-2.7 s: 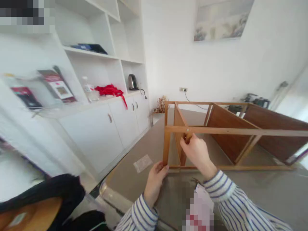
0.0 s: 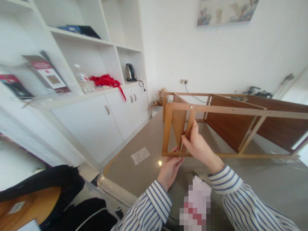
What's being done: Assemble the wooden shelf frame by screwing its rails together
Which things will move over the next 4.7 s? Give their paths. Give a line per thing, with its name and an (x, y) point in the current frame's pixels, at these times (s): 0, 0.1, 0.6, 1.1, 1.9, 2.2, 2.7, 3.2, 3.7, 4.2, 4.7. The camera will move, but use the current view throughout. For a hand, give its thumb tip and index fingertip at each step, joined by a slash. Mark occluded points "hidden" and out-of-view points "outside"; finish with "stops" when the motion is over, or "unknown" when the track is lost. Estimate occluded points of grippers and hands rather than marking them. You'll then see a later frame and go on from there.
wooden shelf frame: (230, 124) (230, 124) (232, 121) (231, 119) (229, 111) stops
left hand: (181, 158)/(177, 149) (181, 158)/(177, 148) (182, 153)/(176, 141) (183, 149)/(177, 138) (181, 141)/(176, 134) (180, 140)/(176, 134) (180, 140)/(175, 131) (180, 140)/(177, 132) (180, 140)/(177, 133) (181, 141)/(179, 137) (182, 141)/(176, 131)
right hand: (184, 138)/(192, 120) (184, 136)/(192, 119) (184, 130)/(192, 113) (184, 125)/(189, 108) (181, 115)/(187, 99) (181, 114)/(186, 98) (180, 114)/(187, 97) (180, 115)/(186, 99) (180, 115)/(185, 98) (181, 130)/(185, 112) (198, 166)/(197, 171)

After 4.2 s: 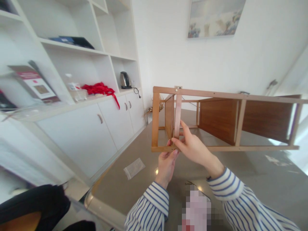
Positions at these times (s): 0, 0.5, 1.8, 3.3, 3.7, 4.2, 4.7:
left hand: (176, 152)/(174, 147) (178, 152)/(171, 141) (178, 150)/(172, 140) (178, 150)/(172, 139) (179, 150)/(172, 140) (179, 154)/(176, 149) (176, 155)/(173, 147)
right hand: (175, 141)/(179, 122) (195, 178)/(195, 183) (191, 175)/(190, 179) (195, 149)/(195, 149) (196, 148)/(196, 146) (197, 152)/(197, 150) (198, 153)/(198, 150)

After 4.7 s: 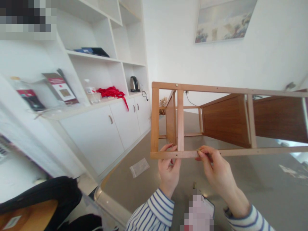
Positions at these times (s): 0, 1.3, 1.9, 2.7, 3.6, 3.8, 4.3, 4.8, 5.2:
small metal screw: (198, 151) (203, 151) (200, 151) (202, 152) (179, 157) (178, 157) (177, 155) (177, 155) (179, 155)
left hand: (179, 156)/(176, 149) (184, 163)/(179, 152) (184, 162)/(179, 151) (184, 160)/(180, 151) stops
right hand: (201, 156)/(201, 153) (206, 156)/(206, 152) (205, 157)/(204, 154) (207, 158)/(205, 154) (186, 167)/(179, 163) (185, 168)/(177, 163) (183, 161)/(179, 160) (182, 160)/(179, 161) (212, 173)/(208, 171)

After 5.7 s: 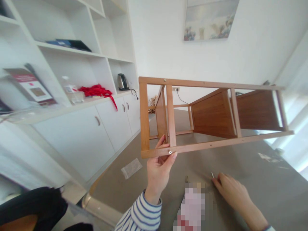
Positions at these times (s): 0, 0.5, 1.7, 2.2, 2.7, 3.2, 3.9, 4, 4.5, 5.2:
wooden shelf frame: (213, 114) (213, 114) (219, 117) (217, 118) (217, 118) stops
small metal screw: (170, 152) (170, 153) (172, 160) stops
metal hex key: (213, 175) (204, 170) (176, 160) stops
left hand: (175, 154)/(170, 146) (174, 155)/(170, 147) (178, 161)/(171, 151) (177, 161)/(171, 150) (177, 161)/(171, 151) stops
right hand: (216, 179)/(220, 185) (212, 177)/(208, 179) (184, 167)/(181, 168) (181, 169)/(178, 171) (178, 169)/(178, 180) (175, 172)/(166, 169) (182, 173)/(177, 174) (183, 173)/(177, 174) (183, 173)/(176, 171) (191, 181)/(178, 182)

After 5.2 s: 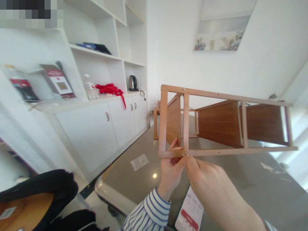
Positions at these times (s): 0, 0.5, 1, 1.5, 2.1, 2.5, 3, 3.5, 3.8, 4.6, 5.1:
right hand: (200, 172)/(189, 172) (187, 168)/(179, 167) (195, 164)/(187, 163) (188, 169)/(182, 162) (191, 171)/(186, 166) (189, 162)/(189, 154) (190, 162)/(197, 173) (188, 163)/(189, 164) (185, 160)/(182, 163) (187, 167)/(185, 171) (189, 168)/(187, 163)

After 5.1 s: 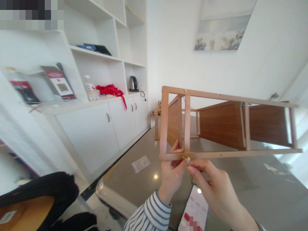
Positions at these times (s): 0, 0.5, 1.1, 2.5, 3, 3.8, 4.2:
right hand: (192, 171)/(190, 166) (189, 167)/(194, 182) (192, 165)/(186, 164) (192, 165)/(198, 179) (190, 168)/(183, 168) (190, 169)/(188, 173) (191, 168)/(188, 165)

